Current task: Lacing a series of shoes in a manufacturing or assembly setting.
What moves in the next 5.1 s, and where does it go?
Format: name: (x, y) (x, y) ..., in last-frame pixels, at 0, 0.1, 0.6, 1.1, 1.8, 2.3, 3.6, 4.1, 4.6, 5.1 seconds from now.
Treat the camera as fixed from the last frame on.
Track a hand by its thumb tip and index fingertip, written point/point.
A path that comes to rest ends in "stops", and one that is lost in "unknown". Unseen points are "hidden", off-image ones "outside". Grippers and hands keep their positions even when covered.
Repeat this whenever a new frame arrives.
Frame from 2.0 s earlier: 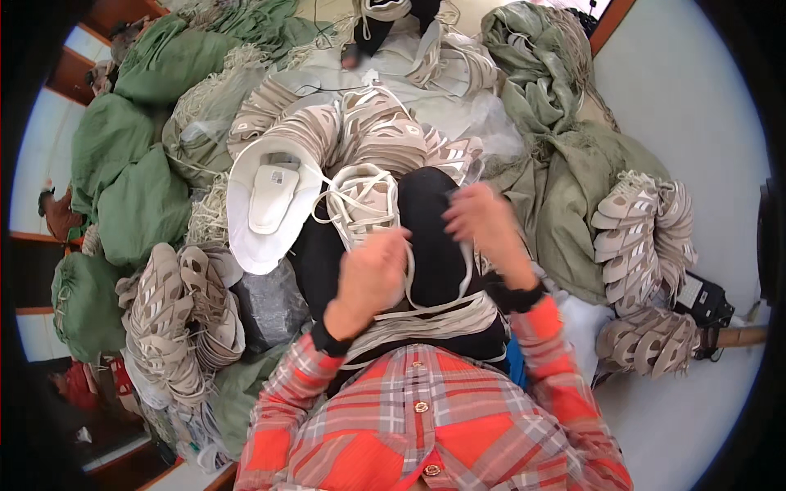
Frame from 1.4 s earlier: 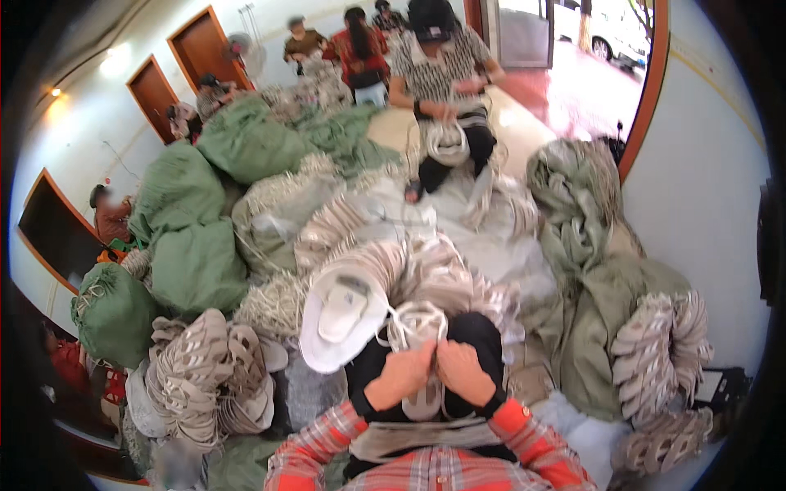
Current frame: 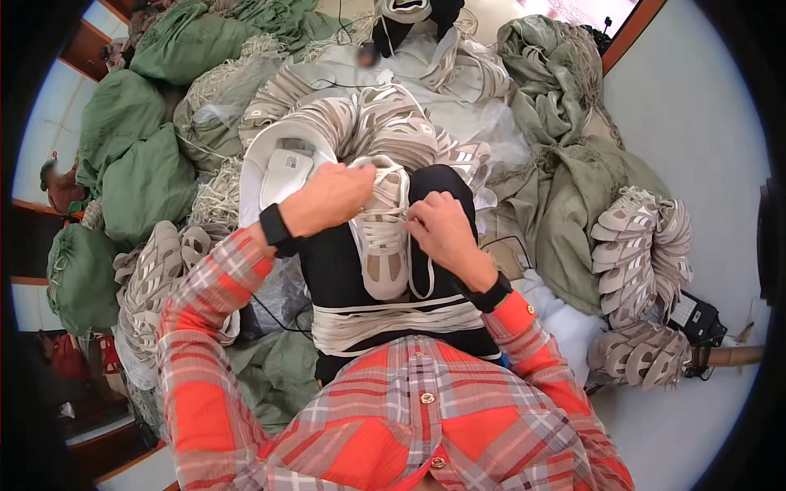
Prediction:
cream flat shoelace: (386, 214) (383, 220) (362, 208) (360, 215) (348, 203) (337, 226) (369, 219) (359, 215) (365, 212) (393, 194)
left hand: (361, 200)/(358, 191) (363, 225)/(361, 226) (141, 204)/(140, 193) (190, 241)/(181, 226) (309, 201)/(304, 202) (193, 270)/(194, 275) (358, 213)/(352, 215) (337, 226)/(340, 238) (315, 229)/(313, 216) (351, 211)/(352, 192)
right hand: (411, 221)/(417, 216) (406, 231)/(411, 225) (414, 237)/(415, 229) (407, 203)/(406, 203) (371, 202)/(372, 205) (367, 222)/(376, 225) (372, 214)/(369, 212) (393, 181)/(395, 183) (457, 140)/(451, 140) (605, 116)/(599, 107)

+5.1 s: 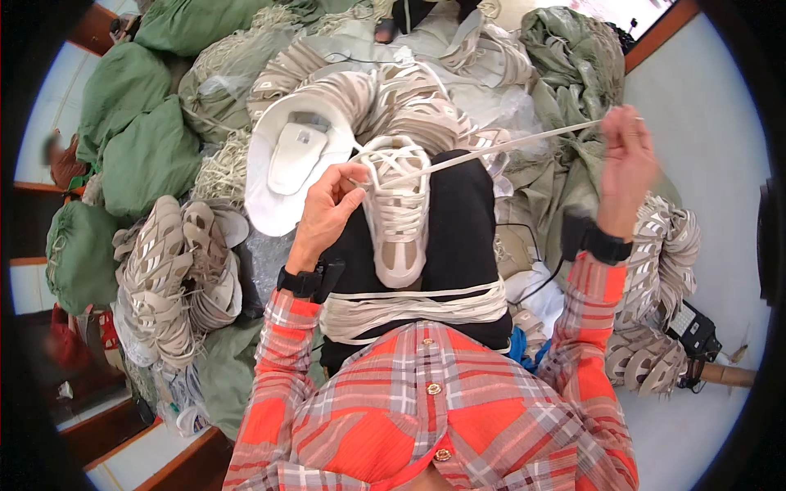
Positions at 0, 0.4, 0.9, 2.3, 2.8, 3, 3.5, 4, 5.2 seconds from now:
beige and white sneaker upper: (397, 214) (376, 190) (397, 219) (398, 221) (394, 218) stops
cream flat shoelace: (411, 178) (485, 183) (413, 182) (408, 197) (397, 196) (399, 190) stops
left hand: (364, 194)/(365, 174) (430, 207)/(435, 197) (386, 180)/(391, 171) (405, 182)/(405, 175) (391, 158)/(386, 157) (391, 160)/(386, 167) (370, 160)/(371, 172) (349, 170)/(345, 171) (395, 128)/(400, 132)
right hand: (632, 116)/(626, 106) (591, 160)/(584, 157) (453, 171)/(447, 157) (429, 191)/(426, 180) (419, 212)/(428, 209) (425, 171)/(431, 183) (448, 165)/(449, 156) (452, 205)/(467, 204) (408, 120)/(408, 125)

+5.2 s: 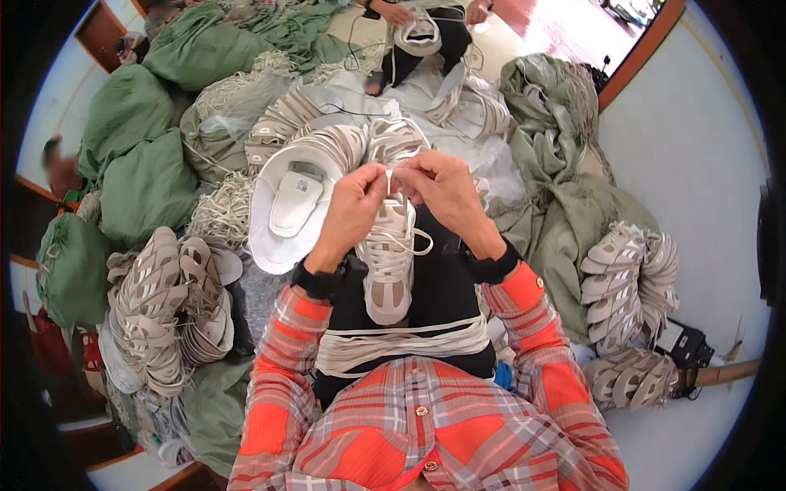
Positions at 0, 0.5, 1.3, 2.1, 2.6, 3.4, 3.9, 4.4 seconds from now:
beige and white sneaker upper: (388, 255) (388, 255) (390, 244) (299, 218) (294, 209) stops
cream flat shoelace: (392, 227) (375, 244) (370, 250) hidden hidden hidden hidden hidden
left hand: (391, 178)/(394, 182) (360, 236)/(366, 233) (340, 227)/(339, 200) (270, 231)/(254, 217) (391, 237)/(379, 217) (397, 252)/(393, 219) (383, 238)/(378, 217) (393, 241)/(383, 220)
right hand: (402, 171)/(402, 176) (391, 224)/(381, 232) (383, 202)/(383, 210) (383, 215)/(387, 194) (405, 216)/(392, 195) (416, 245)/(410, 233) (413, 238)/(414, 235) (418, 236)/(410, 221)

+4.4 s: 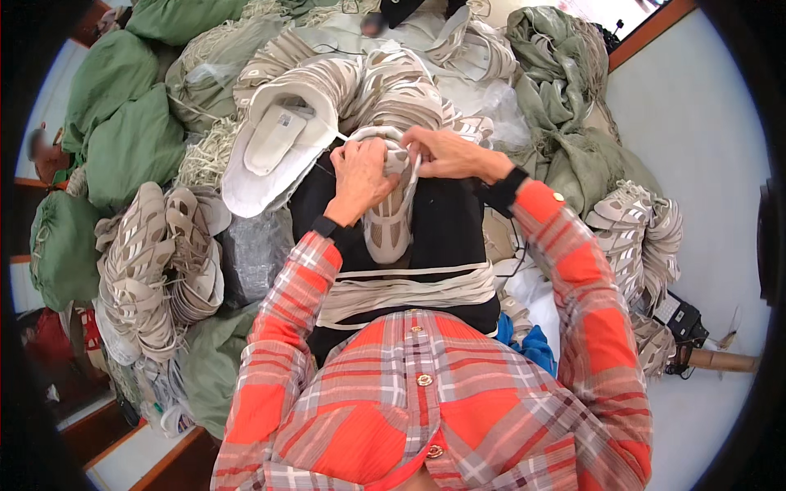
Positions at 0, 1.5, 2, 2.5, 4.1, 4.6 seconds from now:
cream flat shoelace: hidden (379, 224) (327, 253) (386, 253) (393, 216) (392, 217)
left hand: (394, 177)/(383, 154) (186, 232)/(183, 221) unknown
right hand: (421, 171)/(413, 155) (518, 244)/(514, 248) (530, 234)/(529, 236) (573, 223)/(568, 213) (410, 215)/(407, 214) (406, 214)/(405, 214)

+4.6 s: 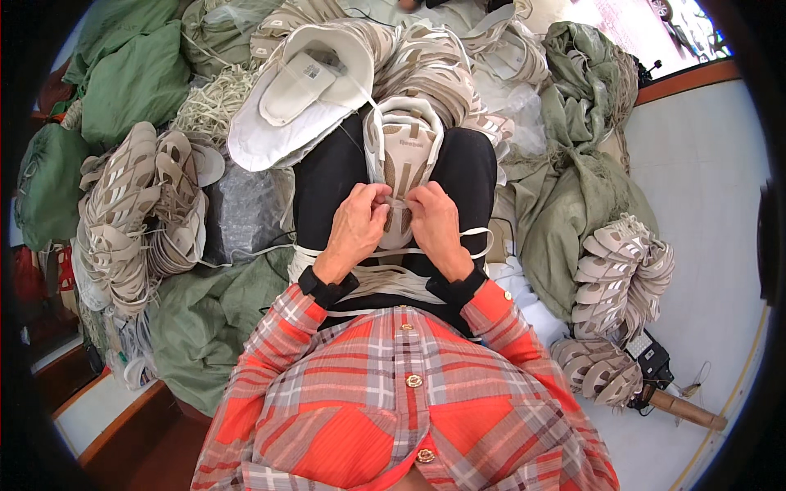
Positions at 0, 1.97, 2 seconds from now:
beige and white sneaker upper: (402, 169) (415, 148) (415, 148)
cream flat shoelace: (399, 201) (447, 191) (455, 188)
left hand: (384, 207)/(386, 192) (422, 176)/(433, 188) (462, 178)/(470, 189)
right hand: (414, 201)/(413, 201) (467, 251)/(460, 239) (455, 245)/(449, 233)

